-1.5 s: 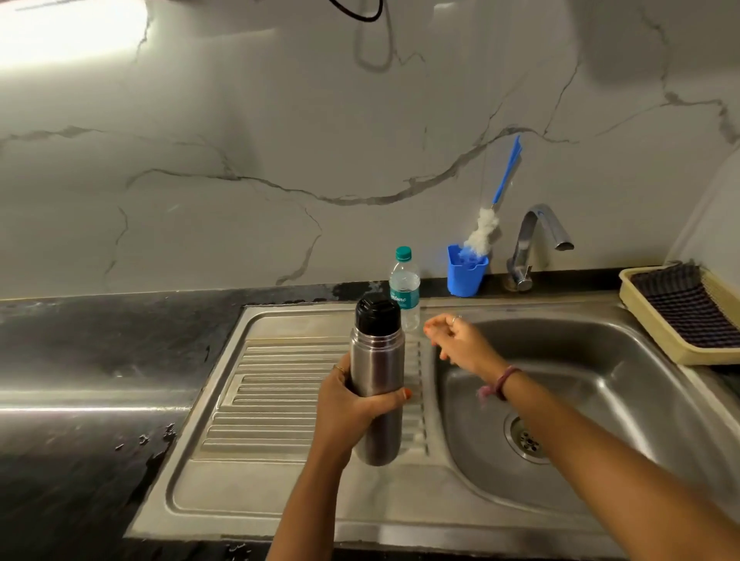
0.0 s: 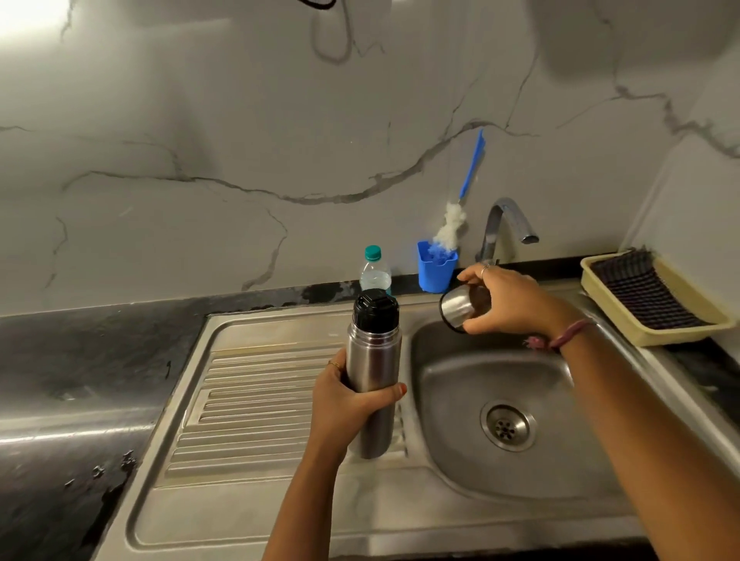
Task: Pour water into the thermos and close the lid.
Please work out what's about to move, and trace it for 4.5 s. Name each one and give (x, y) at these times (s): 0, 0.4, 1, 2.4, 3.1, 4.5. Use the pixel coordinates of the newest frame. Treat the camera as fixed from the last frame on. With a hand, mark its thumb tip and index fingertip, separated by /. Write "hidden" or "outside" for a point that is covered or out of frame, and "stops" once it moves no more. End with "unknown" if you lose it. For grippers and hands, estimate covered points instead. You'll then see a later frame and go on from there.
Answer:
stainless steel thermos: (372, 389) (408, 385) (445, 380) (428, 382) (434, 380) (427, 387)
steel thermos cup lid: (465, 308) (475, 263) (460, 294) (441, 299) (451, 306) (452, 315)
black thermos stopper: (376, 310) (415, 307) hidden hidden hidden hidden
left hand: (402, 395)/(377, 360) (439, 394)/(411, 353) (479, 385)/(444, 336) (461, 387)/(428, 342) (467, 383)/(431, 336) (459, 393)/(429, 343)
right hand: (461, 326)/(458, 275) (470, 273)/(463, 240) (441, 308)/(453, 270) (470, 317)/(458, 276) (425, 314)/(454, 280) (466, 328)/(423, 291)

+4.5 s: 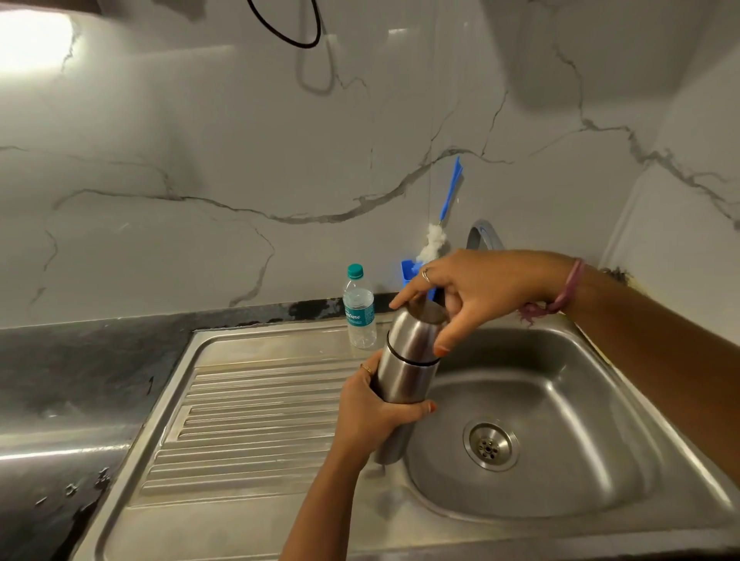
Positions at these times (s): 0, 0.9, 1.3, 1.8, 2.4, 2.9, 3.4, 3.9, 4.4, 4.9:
stainless steel thermos: (400, 403) (409, 406) (407, 411) (404, 402) (349, 376) (285, 348) (263, 321) (260, 314) (253, 317) (252, 320)
steel thermos cup lid: (419, 332) (418, 335) (426, 341) (415, 335) (347, 297) (282, 276) (262, 266) (257, 266) (247, 271) (245, 275)
left hand: (430, 409)/(403, 360) (441, 416)/(412, 366) (433, 422)/(419, 373) (428, 410)/(410, 363) (375, 377)/(359, 340) (307, 345)/(291, 314) (267, 330)/(247, 293) (208, 357)/(206, 350) (217, 360)/(215, 352) (222, 364)/(221, 356)
right hand: (431, 344)/(393, 308) (395, 348)/(412, 310) (422, 374)/(383, 301) (390, 336)/(383, 323) (362, 332)/(370, 276) (265, 379)/(292, 329) (247, 339)/(272, 308) (241, 328)/(268, 308) (235, 331)/(260, 308) (233, 335)/(260, 309)

